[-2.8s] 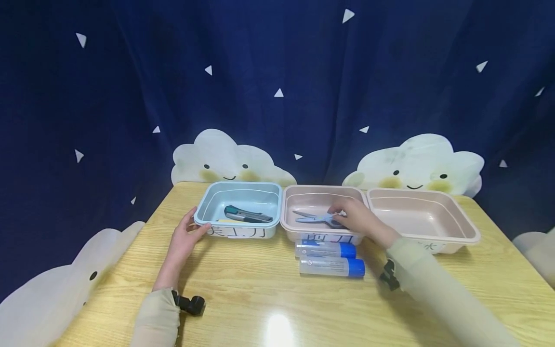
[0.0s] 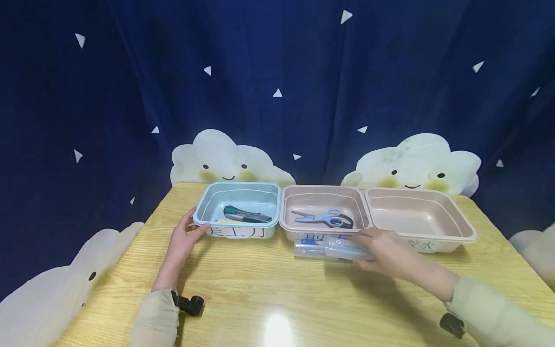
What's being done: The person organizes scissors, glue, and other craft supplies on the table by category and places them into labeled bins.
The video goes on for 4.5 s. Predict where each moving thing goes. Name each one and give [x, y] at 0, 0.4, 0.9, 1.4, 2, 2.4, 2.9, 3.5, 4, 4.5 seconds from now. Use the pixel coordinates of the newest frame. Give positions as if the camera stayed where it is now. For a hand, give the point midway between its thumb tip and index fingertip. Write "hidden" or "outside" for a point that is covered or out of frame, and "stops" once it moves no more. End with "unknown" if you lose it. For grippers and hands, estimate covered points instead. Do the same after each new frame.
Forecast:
clear glue bottle with blue cap: [357, 250] [376, 236] [394, 220] [406, 214] [406, 217] [402, 221] [399, 220] [400, 213] stops
right hand: [354, 249] [372, 235] [392, 219] [401, 211] [400, 214] [395, 219] [392, 217] [376, 212] [340, 245] [325, 253]

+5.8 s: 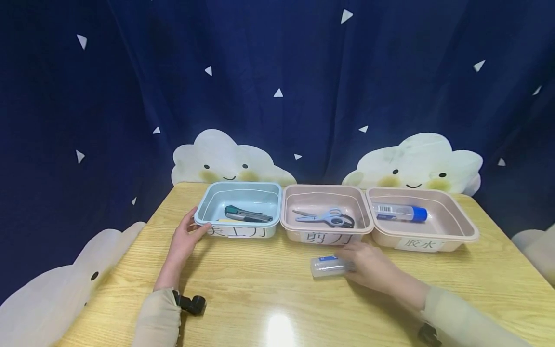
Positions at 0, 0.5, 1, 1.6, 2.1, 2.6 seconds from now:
clear glue bottle with blue cap: [341, 265] [358, 251] [382, 226] [406, 214] [409, 216] [406, 222]
right hand: [342, 262] [360, 249] [386, 227] [404, 214] [410, 216] [407, 221]

